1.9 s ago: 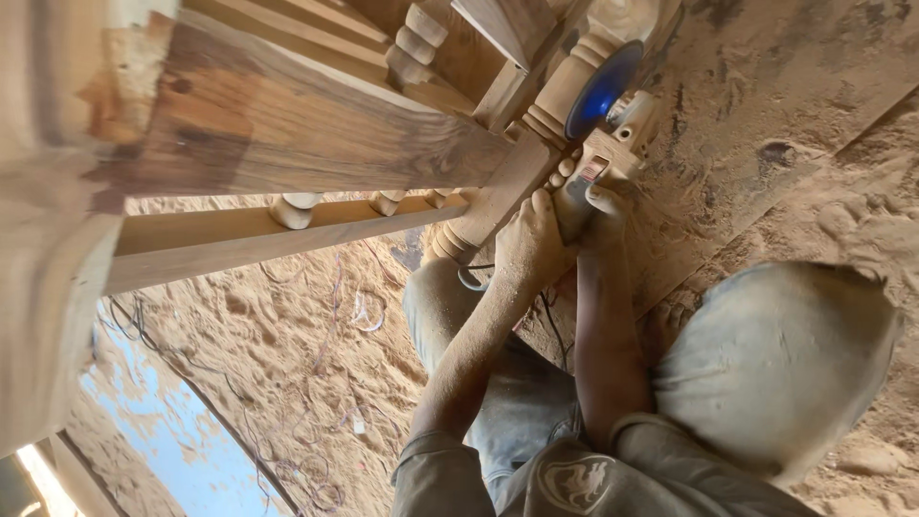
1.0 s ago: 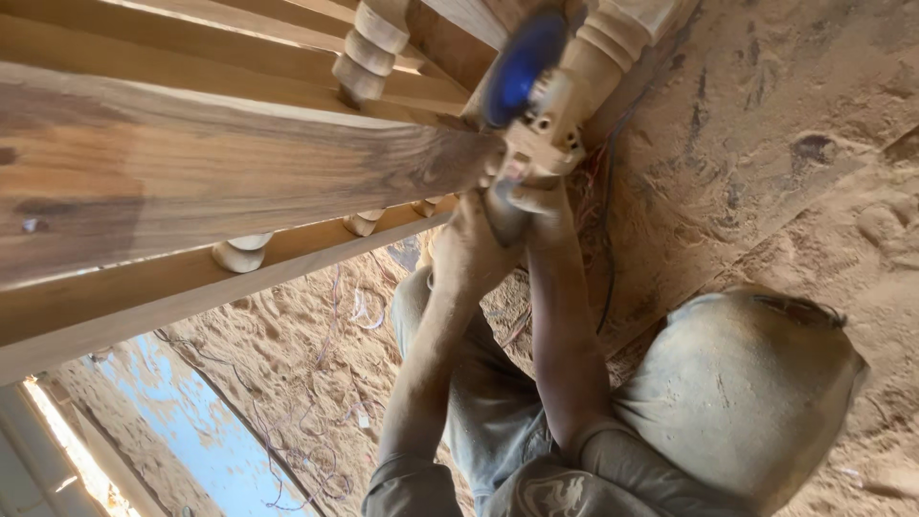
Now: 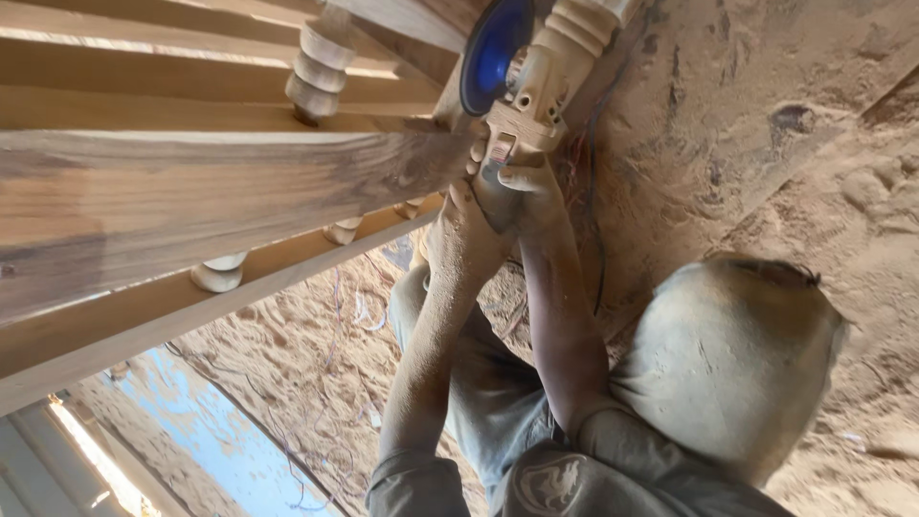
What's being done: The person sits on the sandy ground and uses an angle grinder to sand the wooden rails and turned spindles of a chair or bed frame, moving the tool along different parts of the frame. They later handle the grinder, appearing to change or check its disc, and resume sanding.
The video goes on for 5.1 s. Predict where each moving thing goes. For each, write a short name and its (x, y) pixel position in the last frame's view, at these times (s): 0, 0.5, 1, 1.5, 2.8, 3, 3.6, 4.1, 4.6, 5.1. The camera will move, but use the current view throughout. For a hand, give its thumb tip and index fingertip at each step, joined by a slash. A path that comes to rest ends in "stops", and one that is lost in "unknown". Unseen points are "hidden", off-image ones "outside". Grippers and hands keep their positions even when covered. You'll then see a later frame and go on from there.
angle grinder with blue disc: (520, 121) (525, 130) (511, 157) (510, 164) (567, 61) (573, 59) (561, 64) (558, 70) (555, 69) (520, 128)
left hand: (508, 220)/(467, 192) (514, 229)/(470, 180) (508, 242)/(461, 212) (507, 255)/(465, 224) (558, 177)/(515, 143) (557, 175)/(513, 134) (553, 167)/(499, 128) (554, 173)/(499, 140) (546, 177)/(493, 141) (526, 216)/(474, 178)
right hand: (502, 179)/(487, 132) (511, 162)/(489, 117) (496, 199)/(474, 157) (499, 212)/(477, 171) (553, 113)/(542, 82) (557, 114)/(545, 86) (539, 121)/(523, 84) (538, 127)/(524, 88) (530, 118)/(518, 79) (504, 173)/(494, 137)

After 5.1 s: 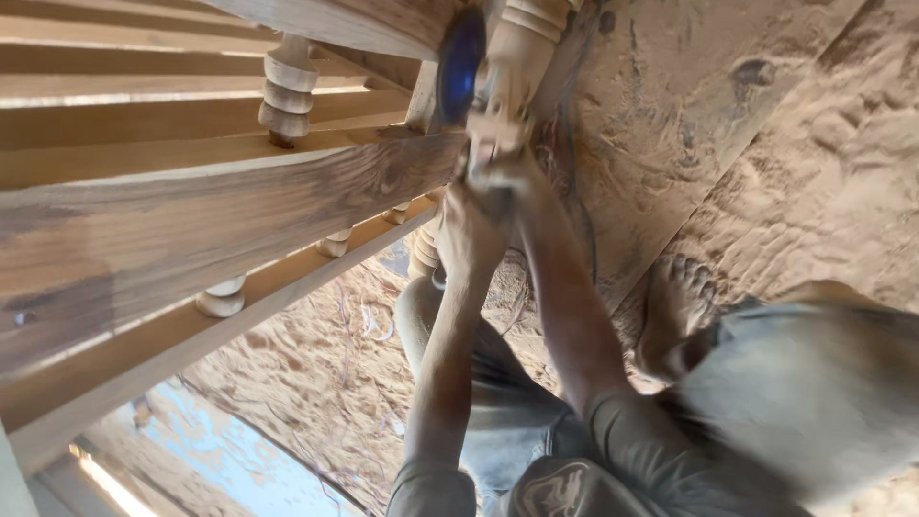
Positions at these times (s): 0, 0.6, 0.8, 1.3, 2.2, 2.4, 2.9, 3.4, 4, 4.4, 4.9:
angle grinder with blue disc: (491, 122) (490, 152) (515, 78) (480, 174) (495, 140) (473, 210) (493, 147) (494, 143) (493, 144) (467, 204) (499, 212)
left hand: (511, 205)/(456, 176) (508, 229)/(467, 205) (521, 172)/(471, 131) (499, 233)/(456, 215) (507, 219)/(466, 197) (489, 265)/(449, 247) (502, 215)/(461, 196) (502, 226)/(463, 200) (501, 214)/(456, 194) (487, 264)/(444, 247) (508, 277)/(469, 264)
right hand: (482, 167)/(467, 134) (480, 215)/(467, 185) (487, 135)/(472, 102) (468, 226)/(456, 199) (482, 190)/(468, 166) (463, 252)/(449, 229) (475, 191)/(455, 160) (479, 204)/(459, 169) (477, 200)/(451, 167) (462, 244)/(442, 215) (490, 256)/(474, 218)

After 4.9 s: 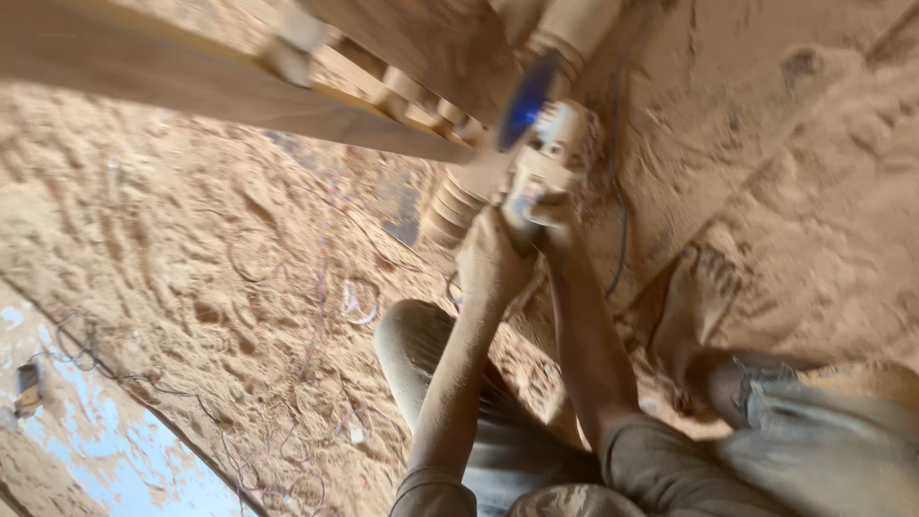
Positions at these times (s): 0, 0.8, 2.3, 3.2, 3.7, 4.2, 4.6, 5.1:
angle grinder with blue disc: (543, 161) (550, 106) (529, 224) (558, 205) (571, 185) (581, 174) outside hidden
left hand: (535, 241)/(495, 220) (531, 235)/(486, 185) (549, 301)/(505, 277) (555, 291)/(513, 262) (560, 285)/(521, 255) (557, 261)/(525, 231) (561, 92)/(453, 47) unknown
right hand: (532, 200)/(516, 163) (533, 186)/(510, 122) (510, 268)/(510, 213) (536, 244)/(531, 212) (549, 239)/(538, 198) (558, 233)/(544, 180) outside unknown

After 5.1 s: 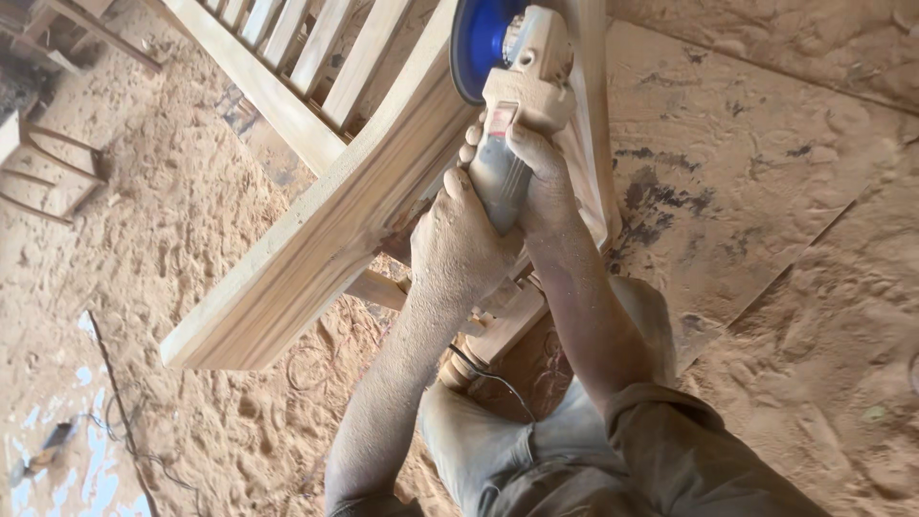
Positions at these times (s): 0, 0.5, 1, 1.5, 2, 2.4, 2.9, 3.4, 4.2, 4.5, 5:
angle grinder with blue disc: (520, 101) (526, 121) (518, 124) (508, 95) (485, 155) (496, 145) (480, 164) (474, 175) (455, 195) (518, 99) (503, 160)
left hand: (515, 228)/(463, 189) (519, 241)/(474, 206) (507, 240)/(466, 208) (510, 215)/(463, 175) (503, 259)/(458, 233) (503, 244)/(461, 216) (508, 249)/(463, 227) (513, 251)/(466, 229) (510, 264)/(464, 232) (549, 206)/(492, 176) (530, 243)/(477, 212)
right hand: (514, 129)/(482, 112) (515, 151)/(492, 132) (495, 159)/(484, 126) (488, 137)/(473, 109) (465, 208)/(451, 158) (475, 195)/(469, 148) (467, 216)/(459, 163) (463, 234)/(455, 157) (440, 262)/(426, 209) (492, 163)/(482, 106) (478, 211)/(474, 161)

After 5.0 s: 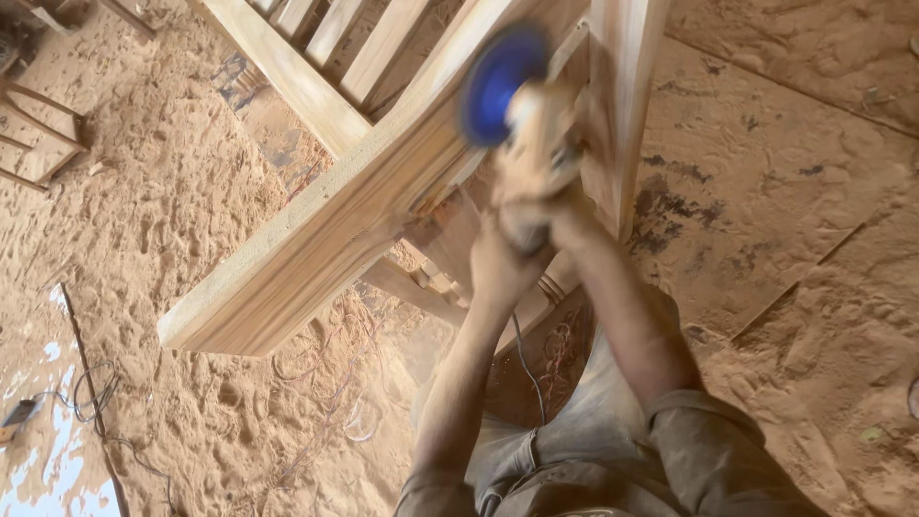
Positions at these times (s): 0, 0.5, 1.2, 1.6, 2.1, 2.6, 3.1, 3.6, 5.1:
angle grinder with blue disc: (531, 152) (485, 212) (465, 247) (566, 131) (462, 245) (516, 173) (388, 280) (562, 129) (425, 249)
left hand: (550, 241)/(496, 206) (530, 278)/(486, 247) (517, 290)/(500, 264) (574, 222)/(528, 191) (524, 298)/(493, 276) (534, 254)/(487, 220) (463, 311)/(451, 286) (568, 216)/(525, 182) (471, 313)/(438, 285)
right hand: (504, 203)/(504, 150) (477, 269)/(468, 197) (473, 312)/(465, 251) (543, 198)/(542, 134) (465, 296)/(456, 251) (479, 238)/(478, 187) (407, 338)/(398, 298) (527, 178)/(519, 145) (396, 317)/(393, 276)

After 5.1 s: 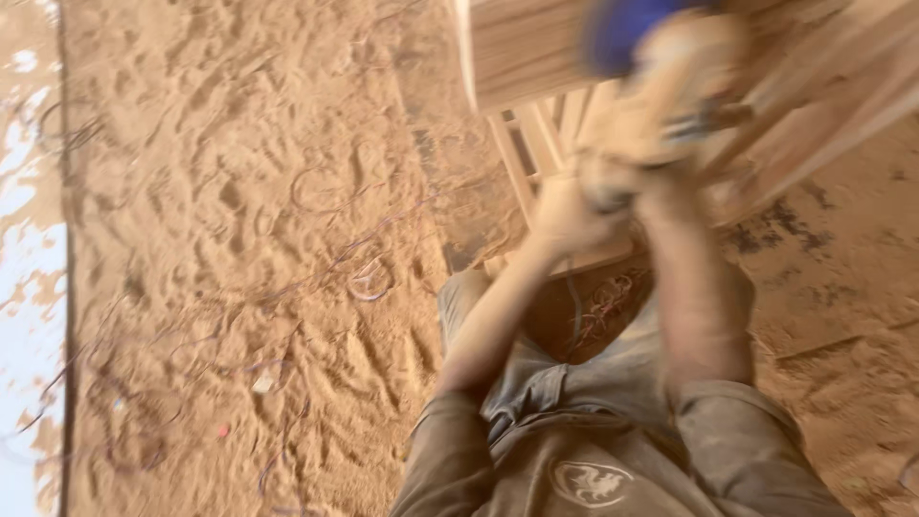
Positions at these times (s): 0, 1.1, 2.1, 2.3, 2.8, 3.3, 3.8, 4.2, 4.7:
angle grinder with blue disc: (655, 101) (889, 68) (813, 102) (705, 115) (575, 150) (728, 109) (785, 105) (609, 141) (770, 118)
left hand: (627, 205)/(610, 158) (784, 146)/(760, 78) (736, 177)/(709, 115) (670, 200)/(629, 140) (583, 225)/(576, 199) (680, 208)/(652, 135) (715, 194)/(681, 133) (609, 228)/(599, 201) (710, 227)/(670, 169)
right hand: (599, 157)/(613, 110) (879, 67)/(857, 39) (776, 114)/(780, 79) (661, 157)/(679, 114) (568, 207)/(598, 152) (679, 150)/(712, 103) (725, 139)/(743, 103) (592, 194)/(612, 147) (724, 168)/(744, 113)

